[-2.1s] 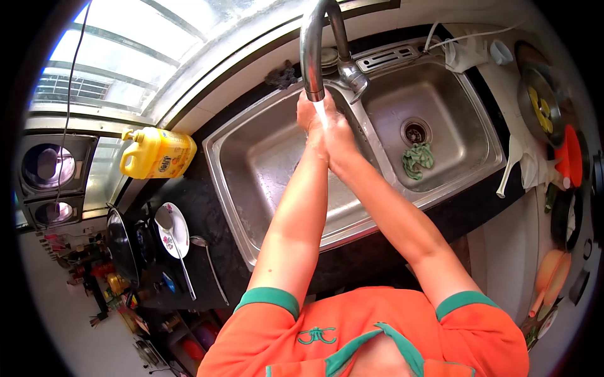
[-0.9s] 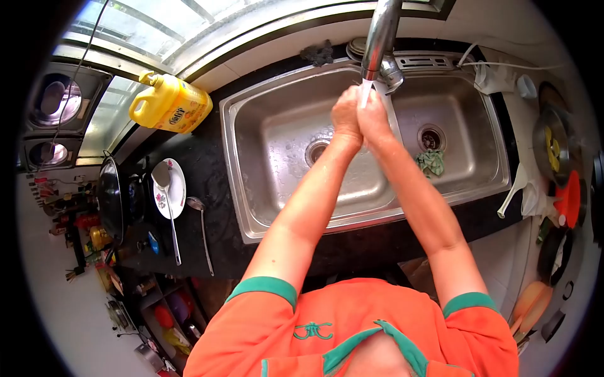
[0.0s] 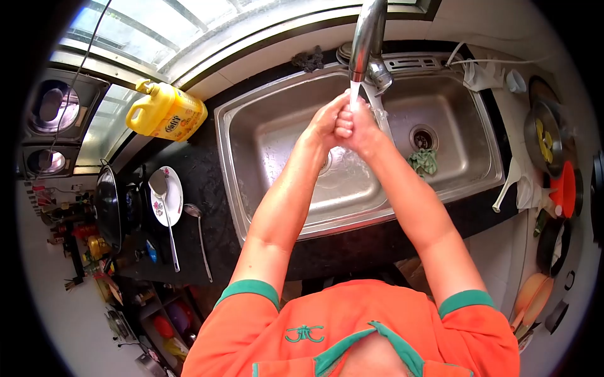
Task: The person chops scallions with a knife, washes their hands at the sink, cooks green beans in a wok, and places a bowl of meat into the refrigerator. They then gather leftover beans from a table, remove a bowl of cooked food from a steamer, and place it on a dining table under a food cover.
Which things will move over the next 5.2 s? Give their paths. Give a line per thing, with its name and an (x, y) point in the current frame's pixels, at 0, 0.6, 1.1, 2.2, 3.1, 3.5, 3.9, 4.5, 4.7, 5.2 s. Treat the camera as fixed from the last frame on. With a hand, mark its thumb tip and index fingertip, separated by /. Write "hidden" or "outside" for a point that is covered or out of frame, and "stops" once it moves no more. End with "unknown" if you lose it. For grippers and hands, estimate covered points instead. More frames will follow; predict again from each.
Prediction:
black wok lid: (108, 208) (108, 208) (108, 208) (108, 208) (108, 208) (108, 208) (108, 208) (109, 214) (110, 213) (96, 213)
left hand: (342, 92)/(354, 101) (353, 95)/(367, 102) (366, 82)/(369, 77) (332, 75)/(341, 72) (334, 217)/(338, 186) (250, 310)/(250, 298) (196, 339)/(193, 331) (165, 347)/(165, 346) (148, 331)/(149, 329) (111, 289)/(113, 287)
right hand: (345, 96)/(341, 109) (326, 115)/(322, 115) (341, 88)/(343, 86) (376, 83)/(372, 83) (347, 90)/(348, 91) (317, 162)/(321, 152) (143, 210)/(139, 199) (91, 211)/(90, 204) (92, 209)/(91, 200) (75, 207)/(74, 201)

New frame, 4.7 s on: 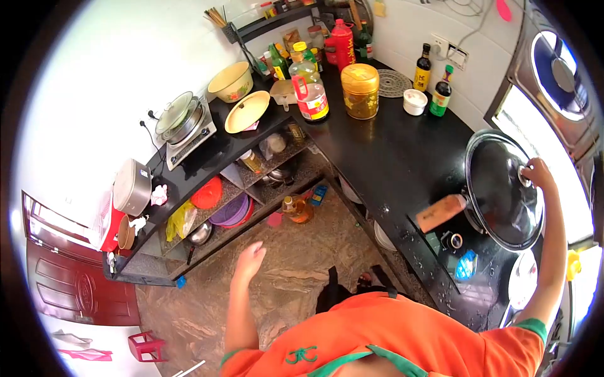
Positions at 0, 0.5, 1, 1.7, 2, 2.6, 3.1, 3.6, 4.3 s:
black wok lid: (504, 189) (509, 163) (380, 112) (378, 150) (380, 151) (386, 150) stops
plastic seasoning box with hinged brown lid: (284, 92) (284, 92) (284, 92) (273, 79) (248, 87) (307, 173) (346, 220) (344, 212) (343, 213)
small white plastic spoon: hidden hidden hidden hidden hidden (325, 184) (360, 241) (352, 238) (356, 242)
left hand: (263, 251)/(260, 244) (279, 119)/(282, 122) (283, 90)/(289, 100) (270, 85)/(276, 91) (246, 93)/(250, 102) (284, 185)/(292, 192) (313, 236)/(323, 231) (312, 220)/(328, 221) (313, 229)/(325, 223)
right hand: (526, 170)/(531, 166) (536, 136)/(538, 132) (393, 80)/(404, 77) (383, 135)/(388, 137) (388, 139)/(394, 138) (382, 278)/(387, 277) (364, 258)/(367, 255) (353, 252)/(357, 256) (360, 262)/(356, 267)

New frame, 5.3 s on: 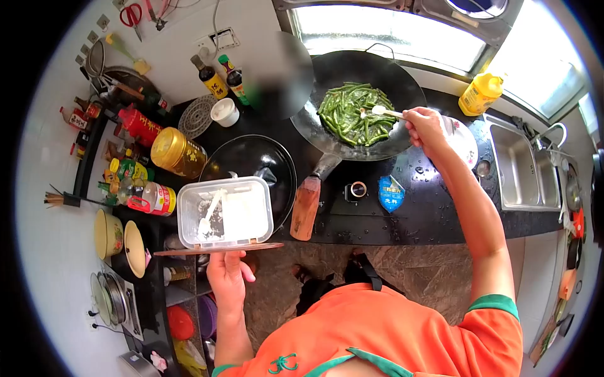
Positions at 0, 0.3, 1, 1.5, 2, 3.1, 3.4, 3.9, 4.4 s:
plastic seasoning box with hinged brown lid: (226, 214) (234, 207) (149, 262) (139, 213) (142, 210) (143, 197) stops
small white plastic spoon: (389, 112) (364, 116) hidden hidden hidden hidden hidden hidden hidden
metal spatula: (426, 117) (426, 117) (426, 117) (426, 117) (426, 117) (438, 98) (417, 99) (367, 71) (437, 77)
left hand: (230, 248)/(240, 245) (241, 245)/(247, 245) (159, 278)/(170, 280) (136, 221)/(142, 220) (141, 208)/(148, 208) (268, 181)/(297, 179) (305, 173)/(315, 180) stops
right hand: (405, 113)/(405, 118) (390, 120)/(394, 129) (192, 199)/(195, 198) (340, 244)/(342, 239) (468, 222)/(471, 219) (500, 106)/(507, 103) (452, 74)/(461, 67) (397, 59)/(409, 53) (461, 54)/(463, 42)

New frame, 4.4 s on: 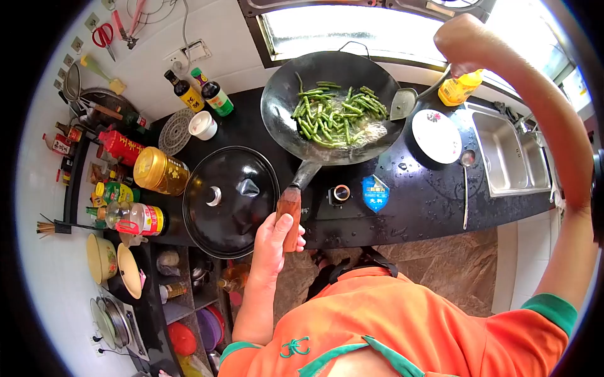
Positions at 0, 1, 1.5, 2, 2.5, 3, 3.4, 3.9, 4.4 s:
metal spatula: (423, 93) (391, 90) (369, 101) (353, 109) (348, 109) (345, 113) (359, 105) (402, 101) (341, 74)
right hand: (452, 76)/(456, 62) (463, 97)/(435, 79) (437, 106)/(416, 89) (419, 107)/(406, 96) (403, 101)/(405, 100) (404, 112)/(397, 106) (421, 92)/(421, 90) (440, 93)/(449, 99) (394, 72)/(397, 66)

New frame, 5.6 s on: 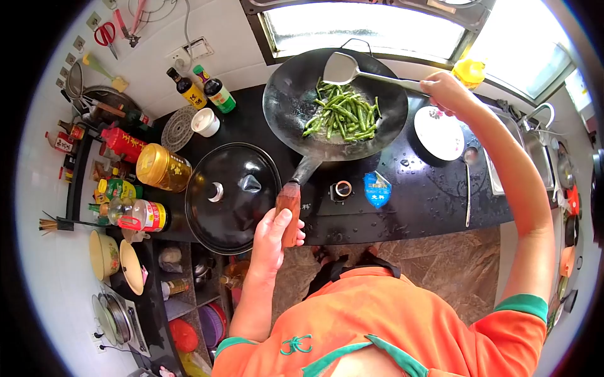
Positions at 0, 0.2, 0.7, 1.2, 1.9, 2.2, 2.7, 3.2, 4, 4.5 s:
metal spatula: (375, 76) (366, 82) (360, 90) (343, 78) (326, 80) (379, 75) (398, 112) (349, 82) (370, 85) (372, 98)
right hand: (423, 85)/(428, 96) (411, 84)/(416, 96) (407, 92)/(415, 99) (386, 79)/(395, 85) (378, 90)/(379, 88) (425, 57)/(437, 64) (445, 99)/(457, 101) (397, 66)/(403, 55) (454, 84)/(417, 67) (442, 96)/(418, 80)

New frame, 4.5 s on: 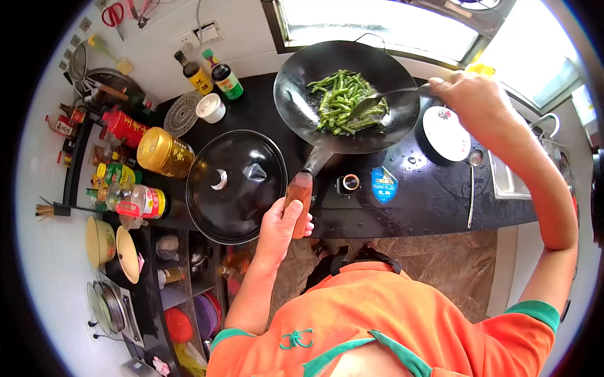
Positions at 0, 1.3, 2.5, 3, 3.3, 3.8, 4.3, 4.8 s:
black wok lid: (237, 187) (236, 189) (244, 102) (363, 95) (363, 97) (352, 92) (507, 187) (507, 187)
metal spatula: (392, 93) (402, 72) (425, 74) (472, 144) (463, 150) (461, 151) (459, 157) (459, 157)
left hand: (295, 200)/(304, 205) (222, 181)/(210, 173) (217, 61)/(205, 50) (360, 58)/(351, 47) (366, 66)/(358, 52) (363, 57)/(351, 41) (534, 201)/(545, 191) (490, 282)/(492, 275)
right hand: (461, 98)/(439, 80) (453, 94)/(453, 91) (470, 119)/(469, 116) (479, 188)/(476, 194) (466, 188)/(463, 191) (460, 181)/(455, 185) (453, 286)/(446, 289) (411, 376)/outside

